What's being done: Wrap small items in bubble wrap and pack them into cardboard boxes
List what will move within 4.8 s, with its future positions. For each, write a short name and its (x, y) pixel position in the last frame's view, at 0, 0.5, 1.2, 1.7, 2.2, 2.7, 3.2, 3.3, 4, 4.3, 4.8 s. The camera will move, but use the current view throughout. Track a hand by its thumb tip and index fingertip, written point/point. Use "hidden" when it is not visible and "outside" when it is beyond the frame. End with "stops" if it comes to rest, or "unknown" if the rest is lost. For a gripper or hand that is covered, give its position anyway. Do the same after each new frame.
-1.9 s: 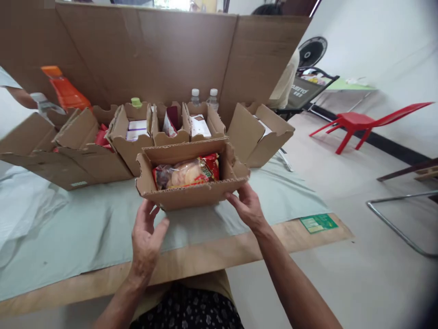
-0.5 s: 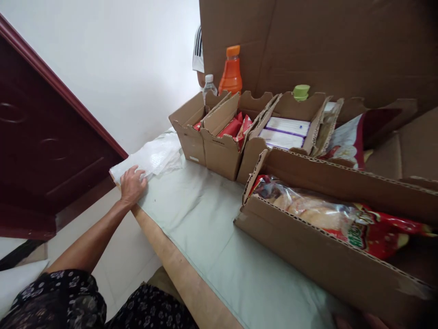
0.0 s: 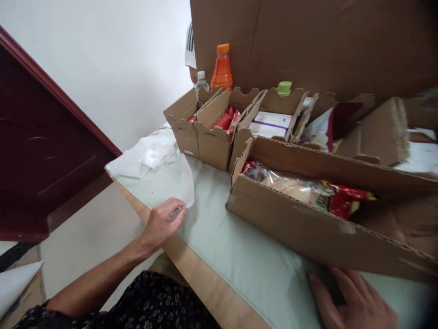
small bubble wrap sheet: (183, 183) (218, 235) (213, 245) (221, 273) (232, 278) (235, 276) (242, 280) (242, 283) (239, 276) (234, 276) (239, 257)
left hand: (183, 208)/(187, 209) (229, 284)/(246, 276) (202, 249)/(207, 243) (187, 230)/(192, 231) (201, 227)/(205, 223) (226, 274)/(238, 254) (225, 273)/(234, 247) (223, 272)/(234, 247) (218, 282)/(231, 262) (200, 326)/(222, 277) (204, 242)/(203, 242)
right hand: (312, 274)/(316, 269) (350, 295)/(342, 277) (234, 293)/(232, 283) outside (306, 277)/(301, 270) (233, 276)/(242, 249) (279, 300)/(293, 272) (289, 307)/(302, 279) outside outside (284, 311)/(297, 291)

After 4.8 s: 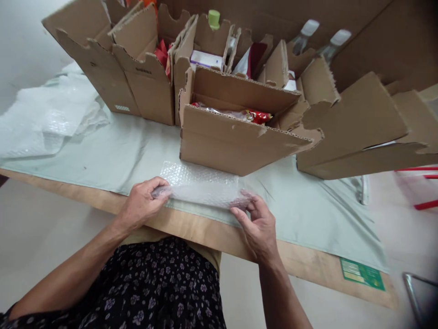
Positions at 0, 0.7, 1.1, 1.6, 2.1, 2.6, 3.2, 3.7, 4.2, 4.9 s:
small bubble wrap sheet: (201, 187) (200, 185) (203, 190) (189, 219) (195, 216) (191, 204) (191, 202) (192, 202) (192, 202) (196, 197)
left hand: (170, 189)/(169, 191) (166, 181)/(161, 166) (164, 183)/(161, 186) (177, 174)/(184, 169) (192, 219)/(200, 219) (182, 246)/(190, 208) (180, 222)/(189, 207) (176, 214)/(183, 207) (177, 215)/(183, 212) (183, 201)/(185, 194)
right hand: (232, 204)/(237, 191) (236, 191)/(241, 185) (232, 191)/(233, 195) (196, 263)/(186, 243) (185, 269)/(177, 255) (199, 243)/(194, 218) (206, 227)/(211, 207) (200, 219)/(198, 206) (198, 236)/(192, 228) (210, 216)/(211, 204)

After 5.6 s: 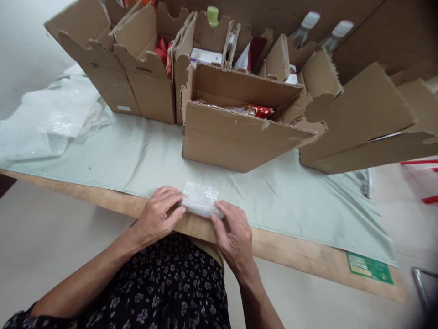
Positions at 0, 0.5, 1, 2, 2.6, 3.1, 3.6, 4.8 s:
cardboard box with red snack bag: (244, 122) (244, 122) (244, 122) (244, 122) (244, 122) (244, 122) (239, 126) (239, 113)
small bubble wrap sheet: (201, 200) (195, 195) (188, 204) (199, 221) (209, 217) (211, 217) (417, 144) (253, 124)
left hand: (183, 205)/(188, 200) (178, 203)/(182, 197) (195, 210)/(186, 183) (195, 223)/(207, 200) (205, 171)/(218, 142) (208, 132)/(226, 121) (202, 152)/(217, 149) (192, 150)/(179, 105)
right hand: (216, 215)/(214, 205) (208, 205)/(204, 197) (201, 219)/(196, 212) (206, 224)/(203, 209) (217, 215)/(213, 215) (219, 217)/(214, 216) (383, 157)/(398, 142) (311, 125)/(302, 127)

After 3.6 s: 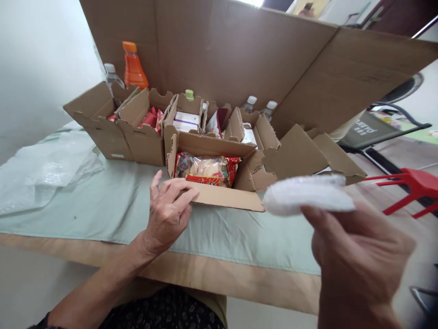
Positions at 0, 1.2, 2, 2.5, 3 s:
cardboard box with red snack bag: (214, 174) (210, 170) (216, 171) (201, 192) (227, 212)
small bubble wrap sheet: (307, 196) (223, 173) (220, 184) (218, 193) (239, 220)
left hand: (186, 196)/(198, 194) (178, 196)/(167, 170) (191, 171)/(182, 156) (166, 204)/(156, 182) (173, 226)/(164, 192)
right hand: (297, 202)/(299, 194) (259, 176)/(255, 176) (244, 183)/(250, 176) (233, 209)/(234, 198) (256, 239)/(261, 221)

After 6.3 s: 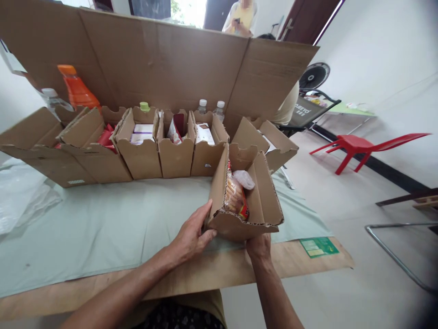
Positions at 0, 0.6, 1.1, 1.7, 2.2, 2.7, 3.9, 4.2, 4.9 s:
cardboard box with red snack bag: (243, 194) (247, 188) (246, 183) (247, 175) (248, 171) (243, 156) (240, 145) stops
small bubble wrap sheet: (243, 180) (246, 174) (246, 169) (246, 161) (246, 157) (240, 142) (235, 136) stops
cardboard box with white carton: (207, 144) (207, 144) (207, 144) (207, 144) (207, 144) (207, 144) (207, 144) (204, 141) (209, 173)
left hand: (212, 232)/(213, 200) (218, 222)/(217, 194) (220, 215)/(218, 197) (216, 227)/(222, 211) (215, 230)/(225, 214) (216, 232)/(225, 222) (217, 232)/(225, 226) (218, 232)/(225, 227) (204, 235)/(210, 223)
right hand: (247, 220)/(249, 210) (253, 207)/(248, 199) (255, 215)/(251, 210) (257, 201)/(251, 199) (247, 201)/(248, 196) (246, 182)/(247, 185) (225, 171)/(225, 160) (215, 150)/(215, 134) (227, 186)/(224, 186)

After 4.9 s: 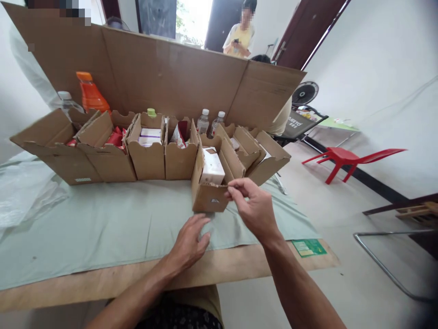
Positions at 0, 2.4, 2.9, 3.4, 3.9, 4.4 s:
cardboard box with white carton: (214, 174) (194, 193) (175, 205) (184, 201) (182, 195) (186, 195)
left hand: (205, 233)/(210, 222) (159, 233)/(157, 221) (136, 240)/(135, 232) (142, 235)/(142, 228) (143, 233)/(144, 228) (144, 232)/(146, 222)
right hand: (229, 187)/(226, 186) (214, 182)/(211, 181) (205, 210)/(205, 210) (210, 208)/(207, 206) (209, 174)/(208, 172) (215, 175)/(214, 172)

